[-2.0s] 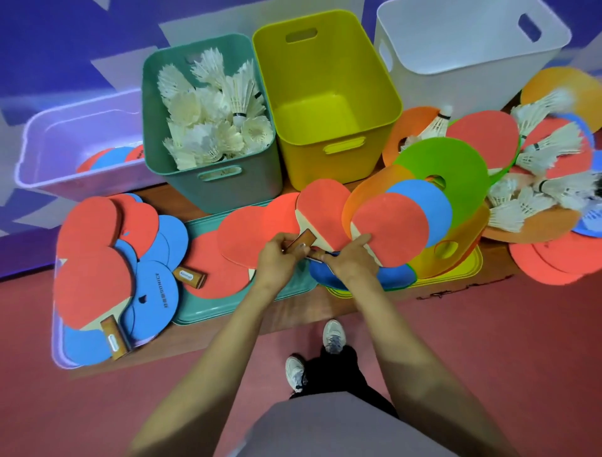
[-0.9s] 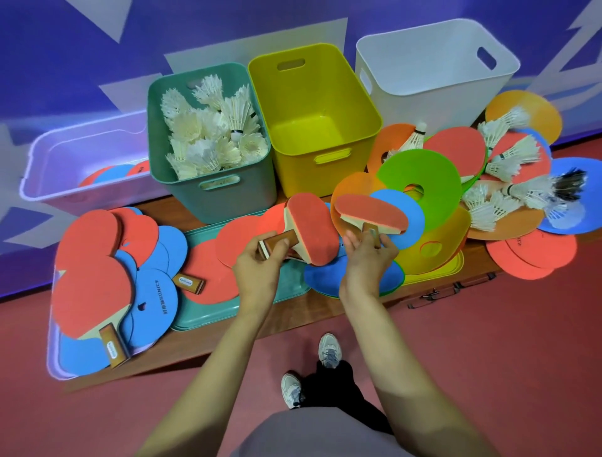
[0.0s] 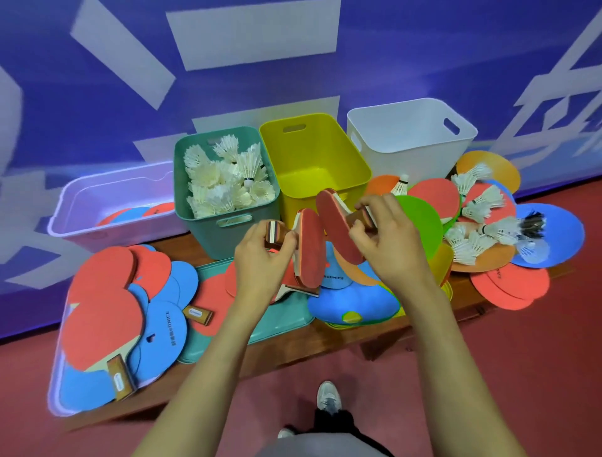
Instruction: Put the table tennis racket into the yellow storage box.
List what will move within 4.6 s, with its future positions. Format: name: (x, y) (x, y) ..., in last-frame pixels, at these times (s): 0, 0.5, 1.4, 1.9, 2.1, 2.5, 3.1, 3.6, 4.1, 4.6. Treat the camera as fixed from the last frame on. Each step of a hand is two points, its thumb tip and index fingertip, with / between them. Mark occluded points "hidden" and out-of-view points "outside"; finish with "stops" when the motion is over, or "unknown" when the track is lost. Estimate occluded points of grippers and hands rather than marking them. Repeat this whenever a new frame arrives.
red table tennis racket: (307, 247) (295, 224) (282, 127) (284, 131) (291, 132) (300, 139) (308, 169) (307, 178) stops
red and black table tennis racket: (340, 225) (300, 151) (300, 169) (309, 177) (311, 179) (317, 200) stops
left hand: (291, 231)/(286, 234) (256, 198)/(253, 208) (263, 125)/(258, 136) (277, 134)/(268, 139) (289, 138)/(278, 141) (307, 148)/(295, 147) (319, 192)/(301, 185) (306, 180)/(296, 171) (213, 185)/(207, 174) (138, 295)/(136, 280)
right hand: (357, 221)/(355, 209) (340, 154)/(336, 138) (310, 148)/(302, 145) (314, 193)/(307, 185) (319, 191)/(311, 190) (314, 148)/(316, 150) (320, 177)/(320, 176) (318, 163)/(309, 153) (236, 164)/(231, 153) (167, 277)/(164, 263)

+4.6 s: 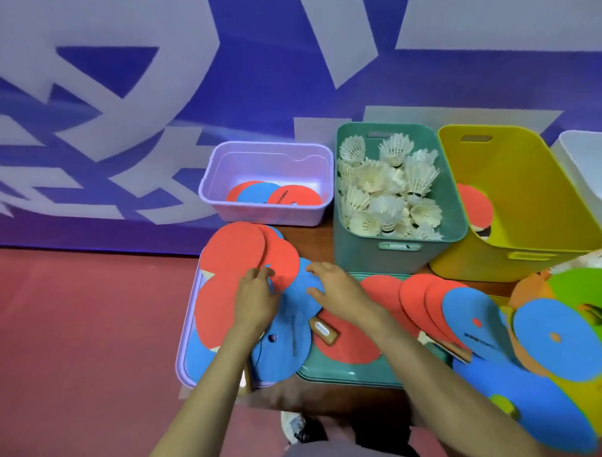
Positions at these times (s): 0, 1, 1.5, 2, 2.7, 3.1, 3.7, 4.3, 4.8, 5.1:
red table tennis racket: (221, 309) (236, 306) (278, 277) (281, 274) (269, 219) (335, 160) (552, 143) (490, 194) (543, 200) (543, 200)
red table tennis racket: (232, 249) (232, 249) (232, 249) (232, 253) (238, 251) (266, 200) (445, 141) (484, 148) (497, 149) (502, 169)
left hand: (275, 294)/(273, 276) (228, 316)/(194, 305) (239, 296)/(243, 278) (211, 298)/(203, 290) (247, 293)/(238, 287) (284, 261)/(265, 251) (447, 194)/(430, 181) (480, 189)/(467, 177) (505, 188)/(489, 177) (512, 217)/(482, 194)
right hand: (310, 288)/(306, 268) (258, 301)/(271, 284) (294, 281)/(303, 260) (297, 315)/(301, 292) (303, 277)/(300, 247) (359, 228)/(363, 193) (543, 191)/(545, 174) (499, 216)/(507, 198) (542, 159)/(529, 164) (529, 188)/(530, 184)

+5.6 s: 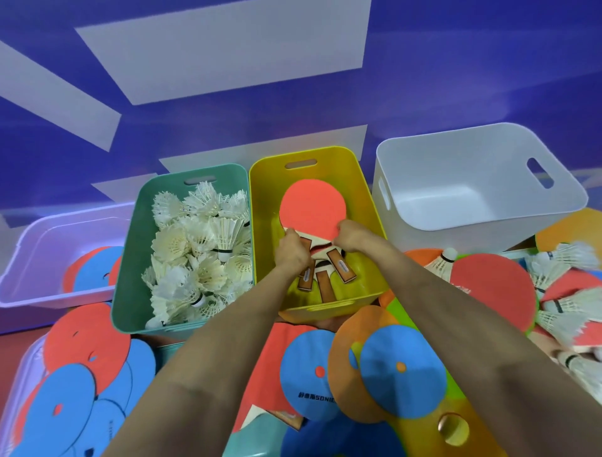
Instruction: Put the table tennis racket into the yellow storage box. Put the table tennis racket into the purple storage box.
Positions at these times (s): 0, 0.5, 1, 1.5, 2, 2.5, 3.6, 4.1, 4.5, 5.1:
red table tennis racket: (312, 211) (310, 231) stops
blue flat disc with hole: (57, 410) (57, 410) (57, 410) (57, 410) (52, 412) (62, 408) (29, 286) (43, 276) (28, 275) (28, 275)
blue flat disc with hole: (102, 433) (102, 433) (102, 433) (102, 433) (102, 433) (93, 448) (61, 286) (57, 258) (73, 275) (69, 279)
red flat disc with hole: (23, 415) (23, 415) (23, 415) (23, 415) (23, 415) (23, 415) (23, 415) (23, 415) (23, 415) (57, 402)
left hand: (304, 250)/(296, 241) (314, 248)/(303, 224) (175, 334)/(172, 318) (90, 431)/(87, 402) (75, 427)/(49, 402) (62, 418)/(23, 414) (9, 299)/(7, 294) (31, 290)/(37, 273) (13, 304)/(21, 286) (58, 402)/(42, 381)
right hand: (340, 241)/(339, 243) (329, 235)/(329, 209) (201, 342)/(198, 319) (119, 425)/(127, 385) (100, 434)/(115, 394) (96, 414)/(99, 405) (69, 264)/(67, 242) (75, 251)/(75, 244) (77, 272)/(98, 253) (98, 360)/(127, 330)

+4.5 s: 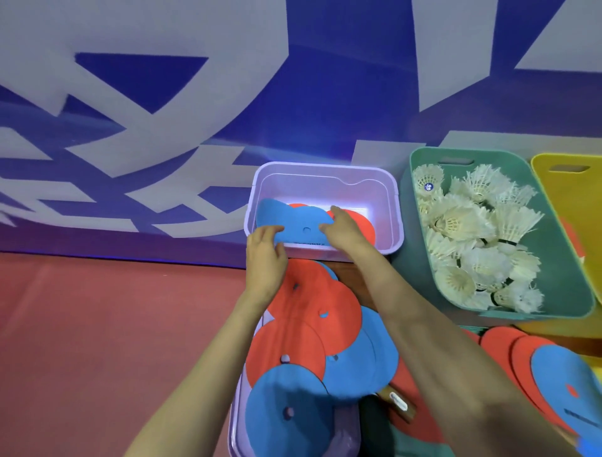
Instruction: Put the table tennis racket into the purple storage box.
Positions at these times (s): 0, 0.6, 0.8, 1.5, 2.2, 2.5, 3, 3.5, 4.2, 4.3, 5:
red flat disc with hole: (324, 315) (323, 313) (323, 313) (335, 253) (346, 230) (356, 227) (356, 227) (356, 227) (356, 227) (356, 227) hidden
red flat disc with hole: (285, 357) (296, 352) (290, 356) (299, 340) (304, 247) (318, 223) (323, 227) stops
red flat disc with hole: (298, 286) (298, 286) (298, 286) (298, 286) (298, 286) (298, 286) (298, 286) (298, 288) (299, 292) (298, 291) (293, 242)
blue flat disc with hole: (342, 363) (342, 363) (342, 363) (342, 363) (342, 363) (342, 363) (342, 363) (333, 355) (333, 356) (336, 353) (381, 224)
left hand: (275, 244)/(280, 228) (289, 350)/(265, 324) (290, 344)/(264, 323) (286, 313)/(286, 305) (277, 236)/(271, 231) (291, 221)/(286, 215) (289, 235)/(285, 218) (291, 302)/(267, 290) (275, 299)/(276, 294) (276, 299)/(279, 288) (263, 255)/(256, 236)
right hand: (324, 226)/(332, 211) (334, 319)/(356, 296) (340, 322)/(359, 292) (376, 251)/(369, 236) (360, 225)/(357, 221) (350, 230)/(350, 221) (342, 210)/(352, 199) (338, 319)/(352, 300) (362, 333)/(352, 326) (368, 329)/(354, 335) (420, 221)/(407, 208)

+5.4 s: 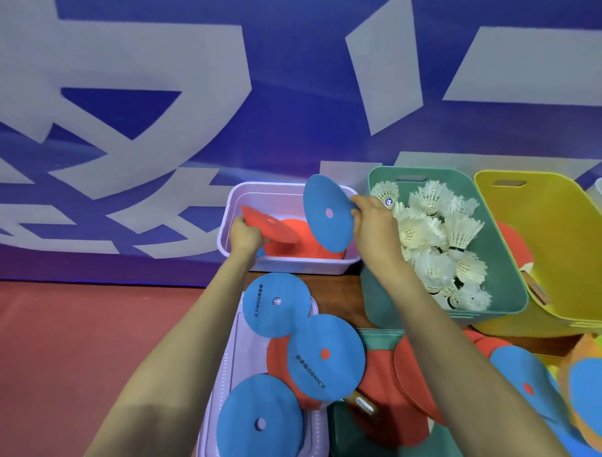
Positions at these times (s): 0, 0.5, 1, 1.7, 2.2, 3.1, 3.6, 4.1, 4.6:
red flat disc with hole: (270, 225) (259, 241) stops
blue flat disc with hole: (329, 213) (303, 214) (309, 242) (309, 242) (309, 242) (309, 242) hidden hidden hidden
blue flat disc with hole: (277, 302) (277, 302) (275, 297) (279, 303) (273, 307) (256, 258) (265, 222) (274, 238) (274, 238)
blue flat disc with hole: (325, 355) (325, 355) (325, 355) (327, 354) (327, 353) (320, 220) (311, 236) (321, 231) (321, 231)
left hand: (254, 235)/(256, 221) (257, 245)/(263, 233) (262, 307)/(251, 291) (262, 315)/(252, 302) (243, 317)/(245, 291) (222, 278)/(220, 252) (237, 237)/(234, 215) (274, 256)/(275, 238) (286, 373)/(274, 344)
right hand: (360, 209)/(352, 201) (329, 214)/(323, 207) (323, 253)/(319, 240) (339, 337)/(342, 312) (352, 319)/(336, 317) (350, 215)/(341, 206) (324, 237)/(329, 226) (323, 248)/(322, 233) (321, 336)/(322, 312)

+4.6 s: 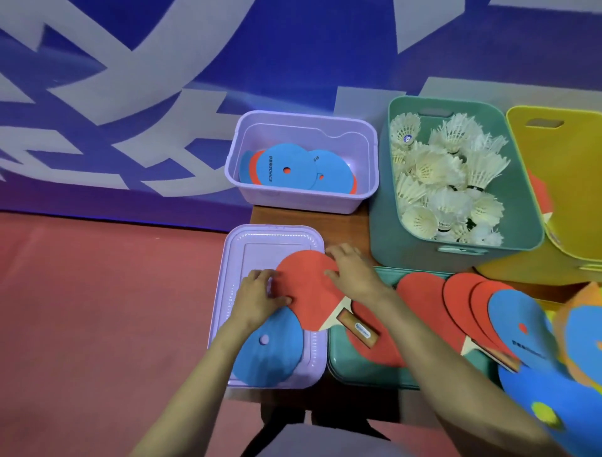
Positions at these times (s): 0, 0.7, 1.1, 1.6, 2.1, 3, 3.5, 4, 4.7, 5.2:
blue flat disc with hole: (265, 340) (288, 314) (303, 243) (308, 154) (305, 168) stops
red flat disc with hole: (458, 300) (458, 300) (458, 300) (458, 300) (458, 300) (458, 300) (458, 300) (467, 300) (451, 311) (441, 304)
left hand: (289, 300)/(279, 274) (282, 298)/(284, 293) (291, 229)/(290, 226) (275, 158)/(265, 122) (282, 188)/(289, 173) (400, 300)/(388, 282) (409, 309)/(404, 295) (481, 303)/(479, 328) (437, 316)/(446, 318) (436, 309)/(438, 308)
right hand: (325, 269)/(327, 248) (327, 286)/(325, 274) (338, 242)/(327, 229) (347, 141)/(332, 128) (321, 162)/(329, 141) (435, 311)/(440, 286) (459, 318)/(465, 301) (486, 326)/(474, 307) (478, 342)/(492, 340) (493, 326)/(482, 316)

